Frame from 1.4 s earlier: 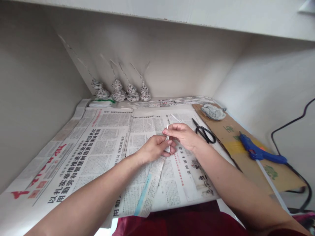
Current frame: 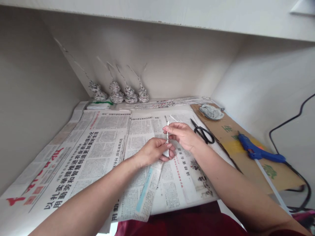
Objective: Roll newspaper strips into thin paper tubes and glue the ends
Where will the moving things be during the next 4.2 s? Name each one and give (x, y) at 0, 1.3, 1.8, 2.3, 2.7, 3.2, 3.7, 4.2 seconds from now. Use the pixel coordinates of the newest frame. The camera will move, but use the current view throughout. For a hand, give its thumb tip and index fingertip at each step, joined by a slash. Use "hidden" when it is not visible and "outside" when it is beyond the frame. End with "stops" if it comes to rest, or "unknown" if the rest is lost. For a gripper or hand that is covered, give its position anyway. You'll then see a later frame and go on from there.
newspaper strip / thin paper tube: (157, 167) (158, 166) (159, 164) (159, 163) (164, 155) (165, 154) (166, 153) (168, 152)

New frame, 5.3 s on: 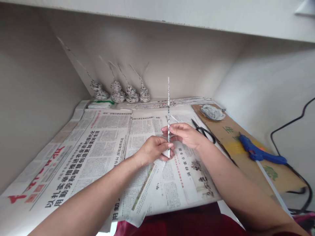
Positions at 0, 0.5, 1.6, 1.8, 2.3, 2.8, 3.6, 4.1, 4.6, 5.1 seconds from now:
newspaper strip / thin paper tube: (168, 151) (170, 150) (170, 143) (170, 142) (170, 140) (170, 138) (172, 140) (173, 139) (173, 137) (174, 133)
left hand: (175, 144)/(175, 150) (176, 146)/(176, 153) (176, 147)/(175, 153) (176, 147)/(175, 154) (176, 146)/(176, 154) (177, 148)/(177, 153) stops
right hand: (169, 129)/(166, 131) (170, 128)/(168, 131) (169, 130)/(167, 133) (170, 127)/(168, 130) (186, 111)/(182, 117) (210, 109)/(209, 110) (171, 130)/(166, 133) (173, 129)/(170, 132) (173, 130)/(172, 132) (175, 127)/(169, 129)

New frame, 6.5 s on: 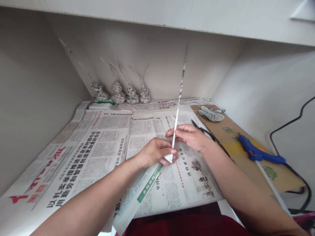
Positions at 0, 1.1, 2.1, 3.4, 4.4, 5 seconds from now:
newspaper strip / thin paper tube: (177, 119) (180, 109) (185, 99) (190, 98) (222, 117) (200, 143)
left hand: (178, 151)/(179, 156) (179, 152)/(178, 155) (177, 152)/(178, 153) (175, 152)/(176, 151) (153, 128)/(150, 126) (125, 108)/(127, 110)
right hand: (175, 130)/(170, 132) (175, 129)/(172, 131) (176, 128)/(172, 130) (175, 130)/(173, 130) (178, 124)/(173, 123) (157, 128)/(149, 126)

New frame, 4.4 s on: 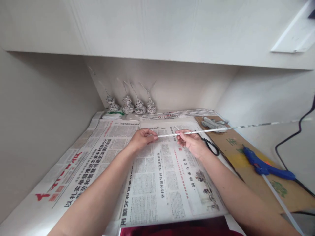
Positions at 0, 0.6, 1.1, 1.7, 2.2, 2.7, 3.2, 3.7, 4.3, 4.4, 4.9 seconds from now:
newspaper strip / thin paper tube: (221, 129) (202, 153) (176, 166) (177, 180) (174, 180) (176, 175) (169, 179) (166, 173) (170, 171) (170, 176) (172, 166)
left hand: (159, 138)/(156, 136) (135, 119)/(136, 121) (117, 119)/(120, 120) (119, 119)/(122, 121) (122, 120)/(125, 122) (125, 121)/(127, 122) (127, 120)/(129, 123) (129, 121)/(132, 124) (130, 122)/(135, 126) stops
right hand: (181, 134)/(177, 134) (162, 138)/(156, 136) (185, 169)/(184, 164) (183, 182)/(180, 193) (178, 180)/(177, 191) (172, 182)/(173, 178) (173, 175)/(170, 189) (162, 165)/(163, 176) (156, 158)/(159, 163) (157, 156)/(159, 166) (156, 155)/(158, 156)

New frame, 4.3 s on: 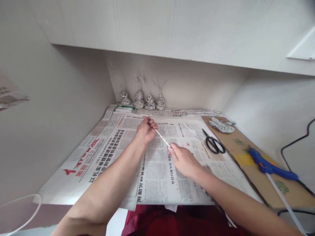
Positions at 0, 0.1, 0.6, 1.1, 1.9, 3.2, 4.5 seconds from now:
newspaper strip / thin paper tube: (181, 161) (181, 165) (183, 156) (180, 161) (183, 157) (180, 163) (198, 174)
right hand: (169, 148)/(171, 154) (170, 147)/(171, 156) (168, 146)/(169, 148) (166, 145)/(167, 149) (165, 141)/(166, 145) (166, 140)/(161, 145) (183, 163)/(184, 166)

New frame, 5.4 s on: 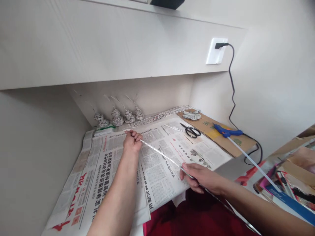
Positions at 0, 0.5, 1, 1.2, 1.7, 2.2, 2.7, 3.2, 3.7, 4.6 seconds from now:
newspaper strip / thin paper tube: (185, 170) (180, 167) (178, 160) (176, 159) (173, 156) (171, 162) (171, 161) (180, 171) (178, 165) (171, 158)
right hand: (183, 166)/(184, 177) (183, 171)/(184, 180) (172, 159)/(174, 164) (166, 156)/(168, 161) (166, 153)/(168, 158) (159, 152)/(161, 160) (166, 163)/(170, 163) (185, 169)/(191, 185) (185, 168)/(188, 178) (161, 155)/(165, 161)

